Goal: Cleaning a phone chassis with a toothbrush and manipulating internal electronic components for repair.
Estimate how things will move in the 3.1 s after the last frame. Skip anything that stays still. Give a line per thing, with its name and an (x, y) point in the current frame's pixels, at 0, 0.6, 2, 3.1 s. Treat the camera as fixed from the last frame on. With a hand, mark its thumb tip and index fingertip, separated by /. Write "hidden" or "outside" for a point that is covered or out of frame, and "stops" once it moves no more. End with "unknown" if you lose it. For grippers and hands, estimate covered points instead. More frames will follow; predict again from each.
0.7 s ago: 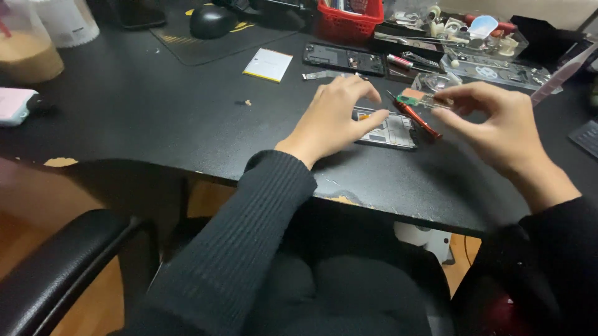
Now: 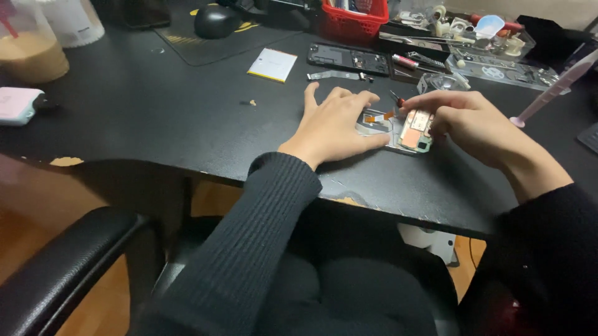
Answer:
small green and copper circuit board: (416, 130) (408, 130) (406, 125) (404, 126)
left hand: (389, 138)/(378, 102) (390, 138)/(376, 110) (390, 137)/(373, 118) (386, 138)/(375, 111)
right hand: (439, 124)/(402, 112) (425, 120)/(401, 102) (414, 134)/(414, 130) (422, 150)/(405, 139)

